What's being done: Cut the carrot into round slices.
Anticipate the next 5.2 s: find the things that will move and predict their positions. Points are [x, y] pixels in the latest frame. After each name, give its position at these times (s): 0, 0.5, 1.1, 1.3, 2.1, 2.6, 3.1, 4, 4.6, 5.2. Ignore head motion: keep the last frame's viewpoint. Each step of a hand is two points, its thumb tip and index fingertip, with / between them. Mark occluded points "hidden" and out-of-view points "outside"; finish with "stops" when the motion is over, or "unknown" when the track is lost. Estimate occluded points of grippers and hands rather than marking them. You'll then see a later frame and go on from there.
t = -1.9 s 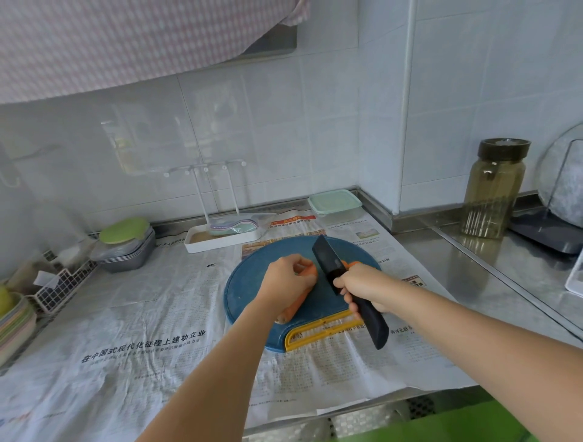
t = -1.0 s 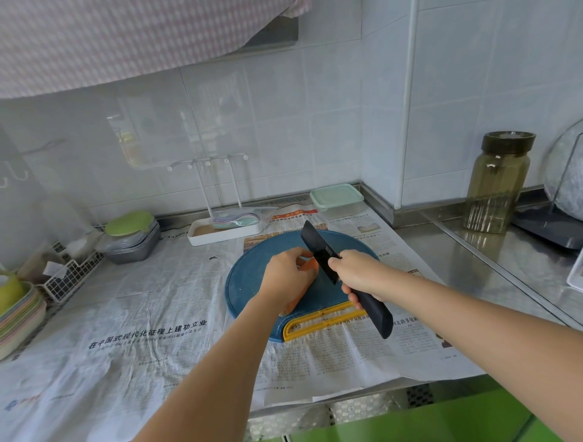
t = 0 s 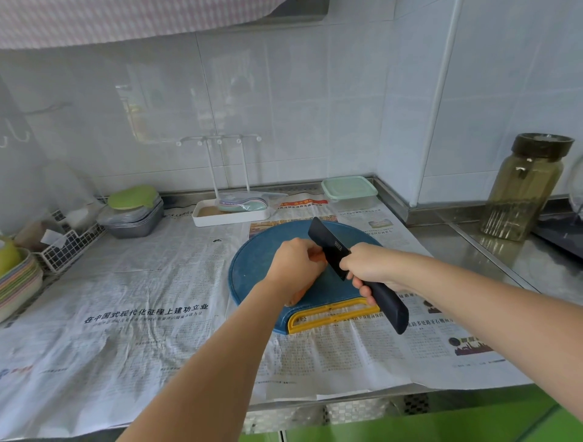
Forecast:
black kitchen knife: [343, 264] [338, 266] [343, 269] [348, 264] [343, 257] [338, 262] [335, 265] [327, 264] [324, 267] [342, 266]
right hand: [348, 269]/[348, 281] [343, 274]/[344, 282] [345, 273]/[347, 280] [348, 266]/[354, 279] [350, 264]/[354, 277] [342, 263]/[344, 276] [339, 273]/[340, 281] [331, 276]/[333, 289] [332, 284]/[331, 294] [342, 272]/[345, 282]

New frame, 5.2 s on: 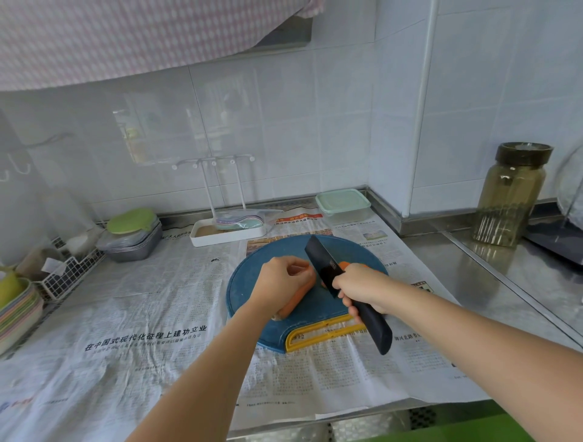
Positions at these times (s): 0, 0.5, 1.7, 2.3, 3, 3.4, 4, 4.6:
black kitchen knife: [336, 282] [332, 276] [329, 278] [320, 281] [319, 282] [317, 279] [337, 276] [330, 279]
right hand: [337, 288]/[340, 297] [339, 283]/[339, 294] [334, 284]/[334, 294] [326, 291]/[328, 302] [329, 299]/[328, 309] [324, 294]/[323, 303] [338, 280]/[341, 292] [334, 288]/[336, 300]

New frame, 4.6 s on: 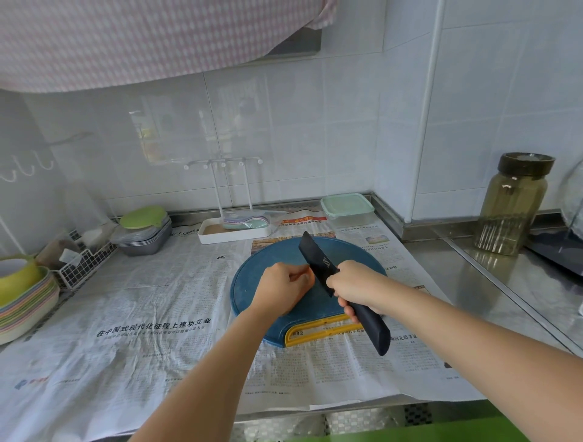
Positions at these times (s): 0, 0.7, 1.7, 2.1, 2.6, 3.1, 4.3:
black kitchen knife: [330, 279] [324, 279] [316, 286] [321, 287] [328, 273] [326, 280] [317, 282]
right hand: [333, 287]/[335, 299] [328, 288]/[330, 297] [322, 299]/[321, 306] [324, 298]/[322, 305] [332, 283]/[332, 292] [330, 290]/[331, 301] [321, 295]/[320, 299]

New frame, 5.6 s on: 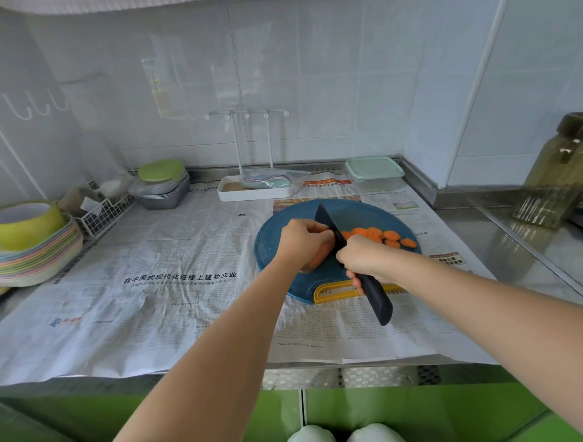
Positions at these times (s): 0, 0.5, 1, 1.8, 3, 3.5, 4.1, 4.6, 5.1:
black kitchen knife: [341, 246] [366, 245] [371, 246] [360, 240] [353, 245] [348, 247] [342, 253] [358, 243] [358, 243]
right hand: [346, 259]/[343, 266] [364, 256]/[369, 259] [378, 230]/[375, 264] [363, 227]/[365, 261] [354, 234]/[364, 261] [348, 237]/[358, 264] [342, 245]/[348, 280] [363, 230]/[368, 261] [361, 231]/[369, 261]

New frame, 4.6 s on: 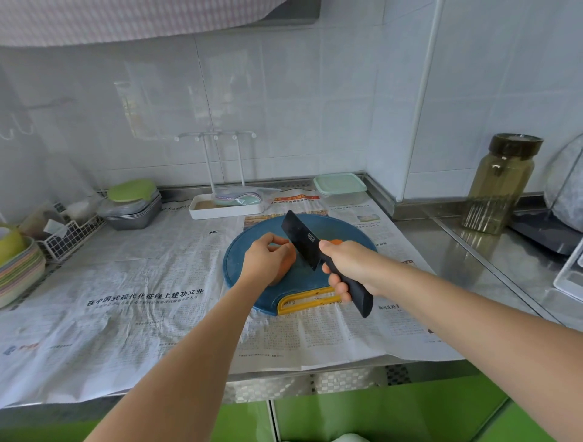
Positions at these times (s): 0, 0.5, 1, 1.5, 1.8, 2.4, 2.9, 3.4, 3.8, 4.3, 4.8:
black kitchen knife: [316, 254] [315, 254] [316, 256] [315, 253] [314, 253] [306, 257] [303, 260] [301, 260] [299, 260] [298, 264] [323, 254]
right hand: [320, 242]/[326, 270] [319, 243]/[325, 271] [318, 245]/[325, 273] [316, 242]/[324, 269] [317, 242]/[326, 268] [307, 249]/[316, 276] [304, 255]/[312, 285] [302, 254]/[311, 284] [301, 257]/[310, 289] [300, 260]/[307, 289] [325, 244]/[332, 272]

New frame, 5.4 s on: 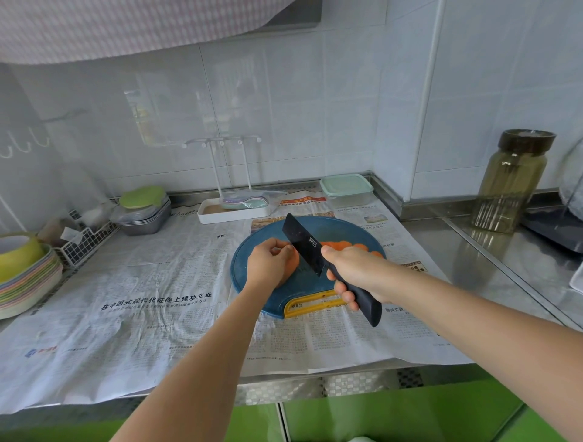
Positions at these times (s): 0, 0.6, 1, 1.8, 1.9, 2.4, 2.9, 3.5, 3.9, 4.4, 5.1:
black kitchen knife: [319, 260] [319, 253] [313, 256] [302, 265] [301, 264] [298, 266] [297, 263] [298, 266] [332, 246] [318, 228] [315, 259]
left hand: [287, 241]/[288, 243] [288, 242]/[289, 245] [288, 241]/[288, 245] [286, 241]/[287, 247] [284, 240]/[286, 246] [282, 240]/[284, 247] [282, 241]/[283, 249] [277, 240]/[279, 247] [290, 245]/[285, 250] [275, 238]/[273, 239] [290, 259]/[283, 241]
right hand: [321, 249]/[330, 280] [320, 242]/[332, 264] [312, 246]/[324, 268] [304, 262]/[313, 298] [301, 259]/[313, 295] [298, 265]/[312, 298] [301, 263]/[309, 284] [296, 264]/[307, 297] [330, 244]/[340, 266] [312, 223]/[324, 248] [313, 265]/[305, 225]

